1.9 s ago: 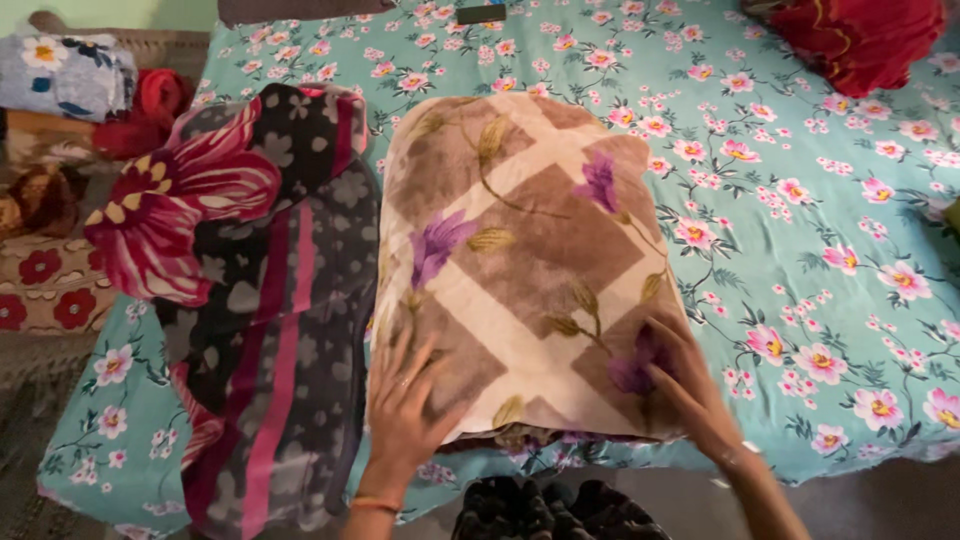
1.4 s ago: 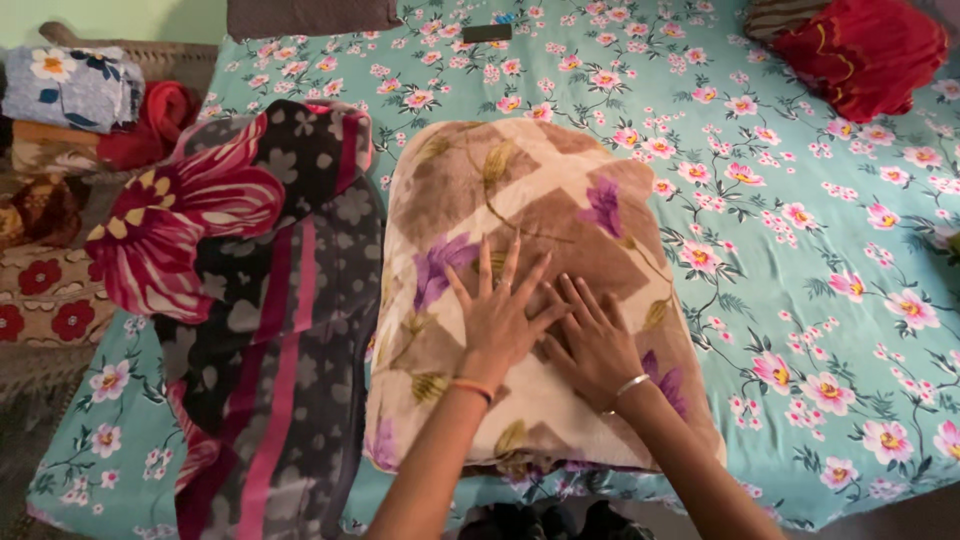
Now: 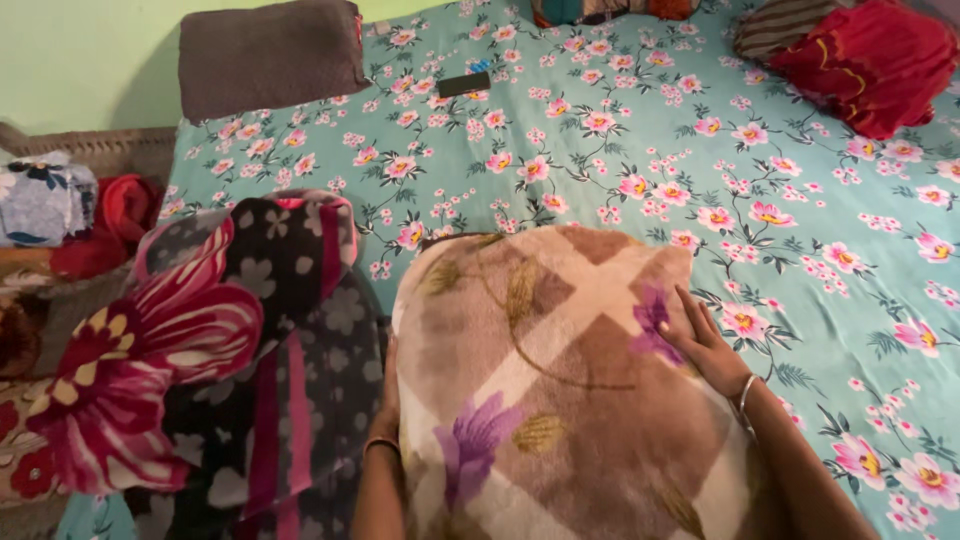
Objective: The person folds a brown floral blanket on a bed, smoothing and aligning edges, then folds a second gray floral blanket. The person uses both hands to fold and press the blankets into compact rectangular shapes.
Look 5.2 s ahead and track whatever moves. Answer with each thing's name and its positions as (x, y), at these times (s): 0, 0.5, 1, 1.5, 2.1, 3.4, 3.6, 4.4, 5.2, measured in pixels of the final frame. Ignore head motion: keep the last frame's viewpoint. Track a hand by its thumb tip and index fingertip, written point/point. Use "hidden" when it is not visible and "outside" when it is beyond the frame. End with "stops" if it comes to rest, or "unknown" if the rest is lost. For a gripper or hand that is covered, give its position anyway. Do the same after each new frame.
brown floral blanket stack: (562, 397) (562, 393) (580, 410) (580, 410) (580, 410) (580, 410) (580, 410) (580, 410) (627, 419)
left hand: (396, 339)/(413, 329) (397, 342)/(414, 332) (523, 372)/(483, 311) (579, 392)/(576, 336) (587, 393)/(576, 338) (683, 353)/(674, 301) (699, 384)/(671, 323) (742, 445)/(705, 362) (797, 441)/(764, 364)
right hand: (665, 330)/(679, 287) (682, 317)/(687, 291) (608, 377)/(620, 321) (587, 405)/(586, 347) (618, 406)/(636, 348) (702, 401)/(704, 383) (704, 386)/(688, 376) (678, 369)/(637, 367) (696, 373)/(674, 369)

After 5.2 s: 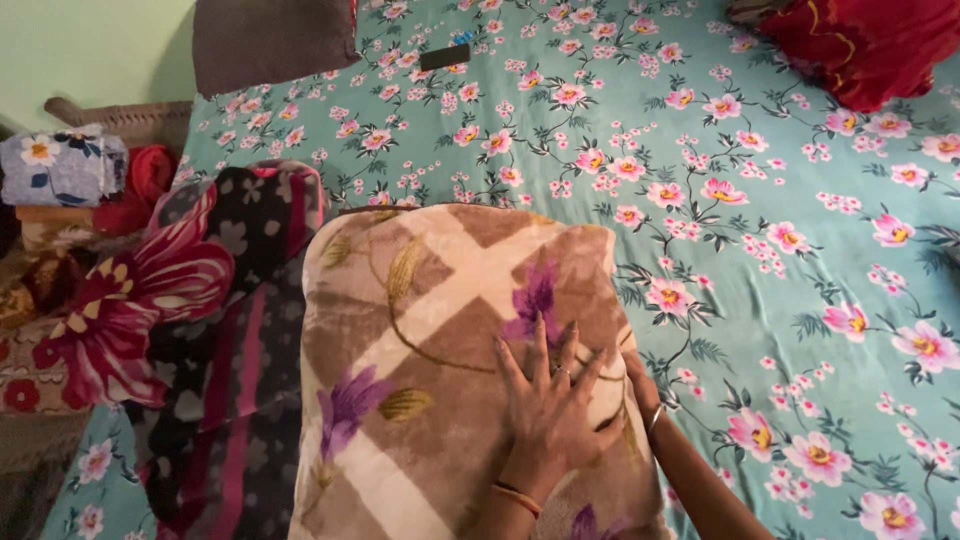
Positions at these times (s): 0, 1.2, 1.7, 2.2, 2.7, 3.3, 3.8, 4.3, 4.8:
brown floral blanket stack: (468, 387) (508, 370) (511, 365) (510, 356) (617, 344) (851, 314) (846, 338) (863, 340) (906, 351)
left hand: (622, 419)/(606, 344) (672, 407)/(651, 342) (656, 446)/(636, 348) (674, 421)/(649, 350) (867, 403)/(826, 328) outside outside outside outside
right hand: (619, 351)/(602, 346) (680, 369)/(648, 378) (676, 371)/(647, 382) (648, 360)/(621, 364) (764, 351)/(735, 358) outside outside outside outside

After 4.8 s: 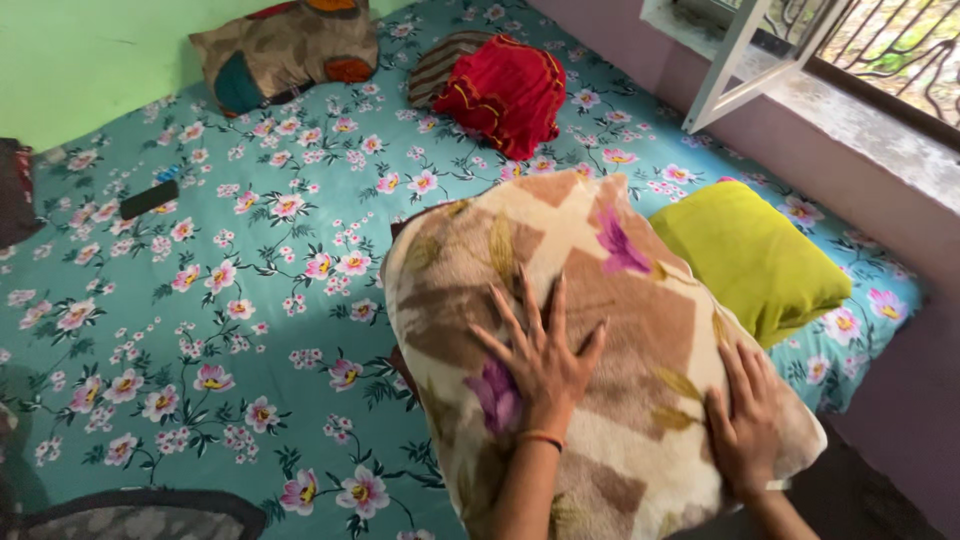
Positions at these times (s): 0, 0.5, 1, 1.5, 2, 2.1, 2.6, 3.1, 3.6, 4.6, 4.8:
brown floral blanket stack: (585, 353) (553, 340) (553, 340) (538, 328) (551, 327) (550, 326) (549, 319) (548, 318) (554, 318) (561, 340) (561, 340)
left hand: (601, 325)/(557, 275) (576, 247)/(542, 208) (446, 210)/(431, 202) (441, 195)/(428, 200) (473, 206)/(468, 201) (477, 217)/(467, 205) (478, 206)/(462, 206) (461, 201)/(447, 219) (452, 189)/(439, 206) (543, 215)/(509, 186) (524, 203)/(490, 173)
right hand: (706, 387)/(724, 344) (592, 296)/(588, 246) (514, 201)/(510, 167) (523, 181)/(515, 149) (512, 197)/(516, 204) (514, 191)/(512, 190) (517, 186)/(509, 181) (505, 192)/(500, 190) (587, 185)/(587, 178) (576, 215)/(568, 199) (575, 242)/(569, 209)

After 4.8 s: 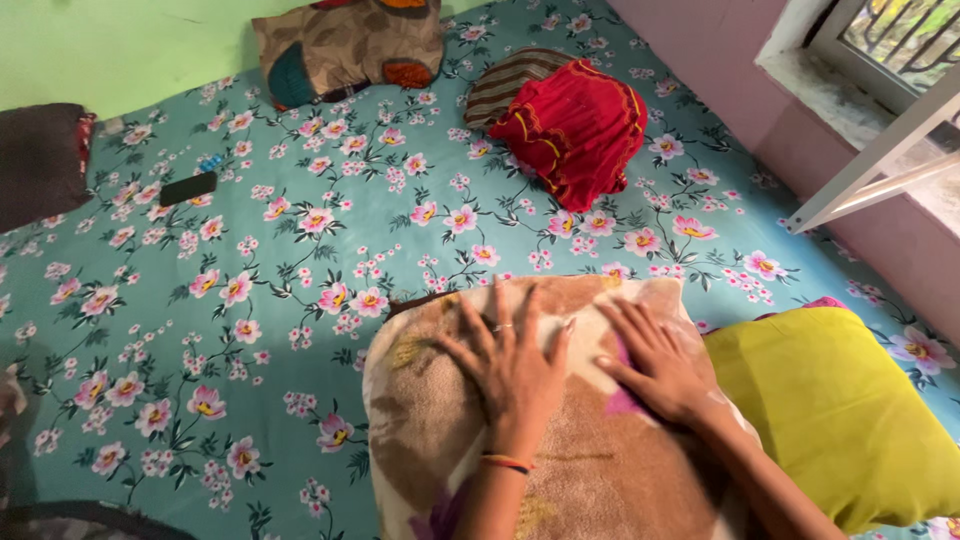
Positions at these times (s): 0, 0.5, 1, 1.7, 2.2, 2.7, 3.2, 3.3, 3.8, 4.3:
left hand: (570, 324)/(533, 276) (558, 360)/(519, 303) (575, 523)/(519, 452) outside outside outside outside outside outside outside
right hand: (628, 350)/(630, 304) (696, 385)/(694, 352) (729, 470)/(741, 417) outside outside outside outside outside outside outside

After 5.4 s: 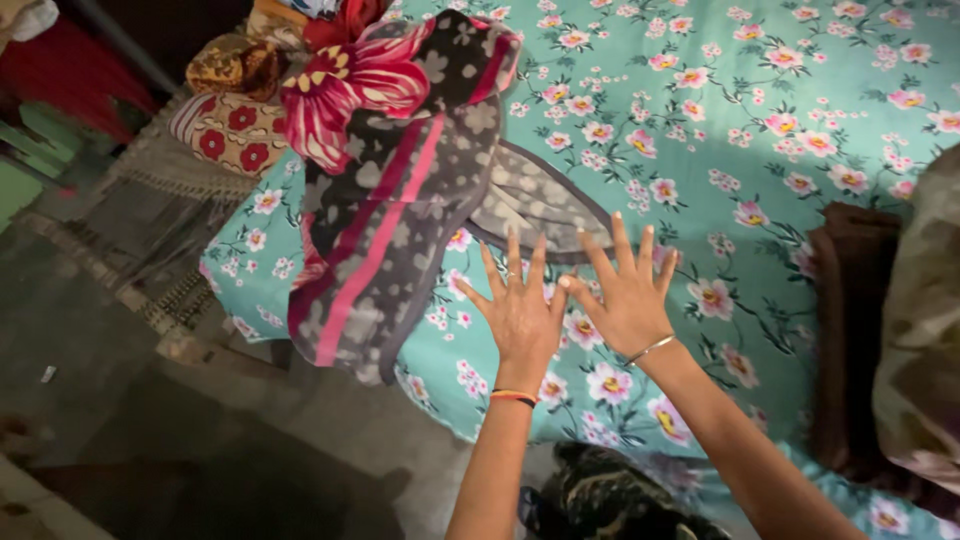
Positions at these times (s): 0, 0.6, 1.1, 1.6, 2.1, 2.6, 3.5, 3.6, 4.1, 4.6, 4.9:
gray blanket with pink flowers: (402, 187) (402, 187) (402, 187) (412, 173) (415, 144) (426, 128) (420, 138) stops
left hand: (565, 278)/(542, 237) (497, 234)/(473, 205) (479, 230)/(462, 193) (475, 230)/(455, 188) (491, 183)/(466, 154) outside (556, 176)/(558, 138) (559, 165)/(553, 129) (574, 221)/(581, 140) (542, 189)/(551, 159) (564, 183)/(561, 159)
right hand: (564, 285)/(582, 234) (502, 228)/(520, 190) (475, 226)/(492, 196) (478, 216)/(503, 205) (540, 140)/(541, 140) (550, 147)/(558, 134) (573, 176)/(577, 169) (571, 196)/(580, 176) (613, 167)/(607, 172) (599, 166)/(640, 152) (567, 180)/(566, 149)

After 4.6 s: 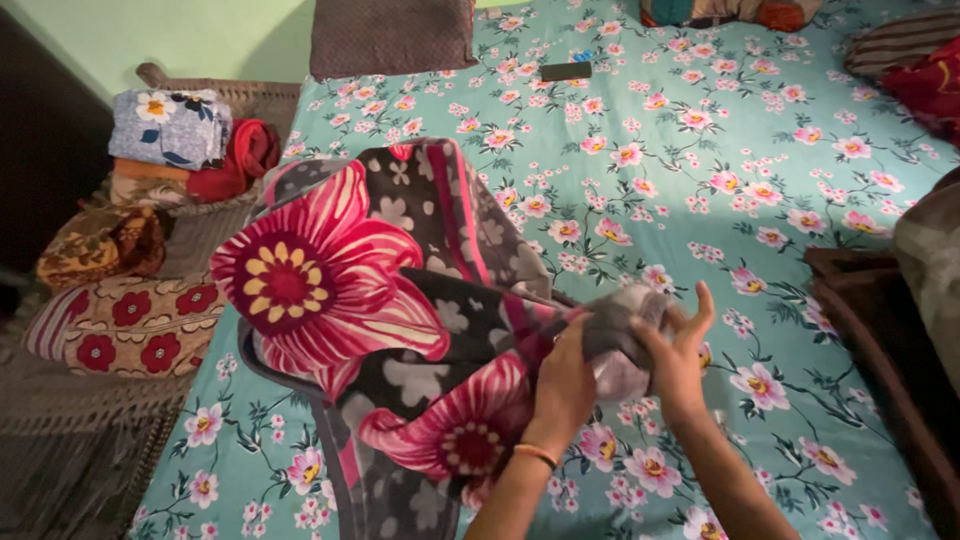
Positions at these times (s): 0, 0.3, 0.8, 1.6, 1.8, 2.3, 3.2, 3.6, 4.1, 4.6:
gray blanket with pink flowers: (420, 330) (421, 333) (428, 329) (419, 319) (420, 319) (427, 317) (441, 311) stops
left hand: (584, 351)/(585, 314) (608, 339)/(592, 309) (608, 344)/(590, 351) (618, 332)/(593, 314) (619, 330)/(576, 301) (584, 327)/(567, 290) (540, 299)/(528, 296) (596, 335)/(569, 304) (562, 332)/(550, 294) (577, 374)/(544, 342)
right hand: (647, 314)/(678, 284) (623, 343)/(608, 306) (650, 324)/(641, 291) (605, 361)/(598, 277) (613, 345)/(611, 291) (669, 288)/(717, 237) (666, 281)/(689, 242) (687, 291)/(679, 267) (722, 242)/(741, 195) (713, 255)/(697, 248)

